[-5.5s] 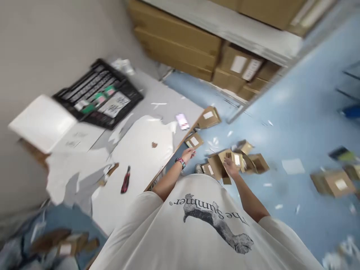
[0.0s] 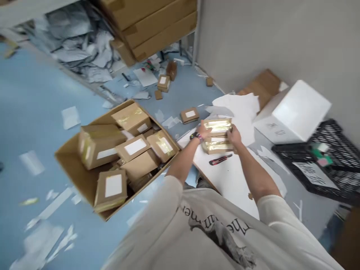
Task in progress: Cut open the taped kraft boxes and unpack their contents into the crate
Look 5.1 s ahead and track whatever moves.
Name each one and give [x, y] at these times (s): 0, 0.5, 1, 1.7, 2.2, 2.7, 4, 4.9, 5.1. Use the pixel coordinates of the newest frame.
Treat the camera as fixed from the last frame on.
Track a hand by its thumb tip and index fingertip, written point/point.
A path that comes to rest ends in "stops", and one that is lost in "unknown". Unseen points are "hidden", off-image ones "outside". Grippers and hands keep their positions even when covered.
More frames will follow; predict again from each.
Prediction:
red and black utility knife: [220, 160] [220, 160] [220, 160] [220, 160] [220, 160] [220, 160] [239, 163] [264, 193] [266, 197]
long kraft box with yellow tape: [133, 148] [133, 148] [131, 152] [122, 154] [177, 156] [196, 166] [225, 158] stops
left hand: [214, 127]/[204, 118] [172, 146]/[170, 141] unknown
right hand: [230, 127]/[229, 121] [203, 135]/[201, 127] [140, 161]/[137, 157] [149, 142]/[151, 141] [198, 153]/[195, 150] [216, 167]/[212, 160] [237, 165]/[236, 160] [251, 198]/[251, 192] [254, 202]/[253, 195]

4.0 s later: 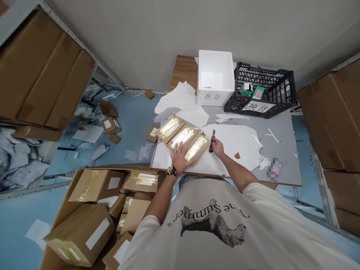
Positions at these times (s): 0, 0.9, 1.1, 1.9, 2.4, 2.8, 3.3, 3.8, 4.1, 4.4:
red and black utility knife: [212, 141] [245, 146] [249, 147] [247, 152] [255, 141] [250, 143] [245, 141] [242, 145] [236, 150] [237, 148]
long kraft box with yellow tape: [196, 149] [196, 147] [197, 146] [229, 148] [233, 149] [235, 149] [229, 148] stops
left hand: [193, 160]/[188, 146] [198, 157]/[190, 143] [199, 156]/[190, 142] [221, 156]/[224, 141] [225, 155]/[219, 138] [223, 150]/[220, 139] [219, 147]/[215, 137] [222, 153]/[215, 139] stops
right hand: [213, 144]/[210, 140] [242, 157]/[239, 153] [246, 158]/[243, 153] [246, 159]/[246, 156] [249, 147]/[249, 144] [252, 150]/[248, 144] [245, 148]/[242, 142] [246, 150]/[239, 144] [241, 152]/[232, 147] [241, 151]/[234, 148]

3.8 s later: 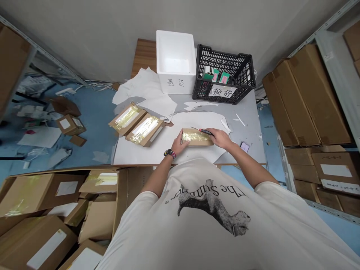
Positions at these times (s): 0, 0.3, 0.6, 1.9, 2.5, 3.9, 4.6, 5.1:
red and black utility knife: [205, 131] [200, 136] [201, 135] [202, 137] [196, 132] [197, 135] [211, 136] [221, 137]
left hand: [189, 142]/[182, 129] [190, 142]/[183, 130] [190, 140]/[181, 127] [191, 135]/[195, 135] [189, 141]/[184, 127] stops
right hand: [211, 136]/[204, 131] [205, 138]/[198, 135] [206, 138]/[201, 136] [211, 139]/[209, 137] [201, 135]/[201, 134] [202, 136]/[198, 134] [219, 138]/[213, 137] [229, 140]/[222, 138]

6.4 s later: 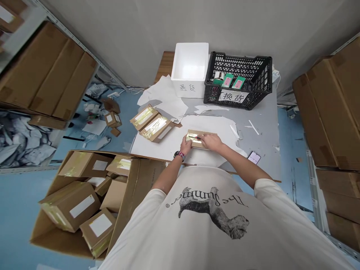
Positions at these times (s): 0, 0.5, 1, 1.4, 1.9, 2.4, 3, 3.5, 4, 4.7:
red and black utility knife: [198, 138] [196, 137] [219, 140] [220, 141] [225, 146] [236, 149] [222, 151] [224, 149] [227, 143] [220, 130]
left hand: [192, 140]/[188, 135] [191, 140]/[188, 136] [191, 140]/[188, 136] [190, 139]/[189, 136] [190, 139]/[187, 134] [208, 143]/[211, 133] [210, 142]/[212, 135] [211, 141]/[213, 135] [210, 139]/[212, 133] [209, 147]/[212, 141]
right hand: [202, 140]/[200, 138] [203, 139]/[199, 138] [222, 143]/[219, 142] [226, 145]/[222, 144] [231, 151]/[225, 145] [239, 154]/[236, 147] [227, 157]/[224, 149] [228, 155]/[224, 146] [230, 149]/[227, 141] [218, 136]/[218, 130]

